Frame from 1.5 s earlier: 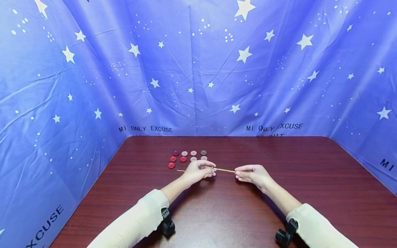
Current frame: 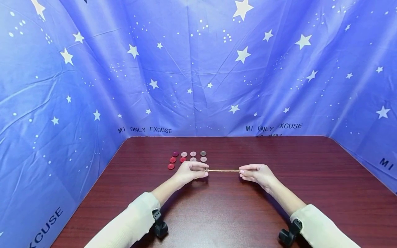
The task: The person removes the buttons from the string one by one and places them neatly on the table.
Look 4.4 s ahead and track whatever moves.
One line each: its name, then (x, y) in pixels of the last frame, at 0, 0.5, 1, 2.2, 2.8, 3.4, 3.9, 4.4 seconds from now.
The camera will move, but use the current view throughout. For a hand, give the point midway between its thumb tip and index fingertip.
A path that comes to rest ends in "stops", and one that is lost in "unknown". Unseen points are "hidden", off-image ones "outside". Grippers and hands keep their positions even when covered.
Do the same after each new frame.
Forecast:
yellow string: (222, 171) (222, 171) (222, 171) (225, 178) (224, 180) (225, 181) stops
gray-brown button: (206, 170) (202, 170) (197, 170) (192, 178) (186, 177) (184, 176) (182, 170) (182, 166)
left hand: (211, 171) (206, 171) (201, 171) (197, 179) (190, 177) (188, 177) (184, 170) (183, 165)
right hand: (243, 172) (246, 172) (248, 174) (259, 179) (261, 182) (265, 180) stops

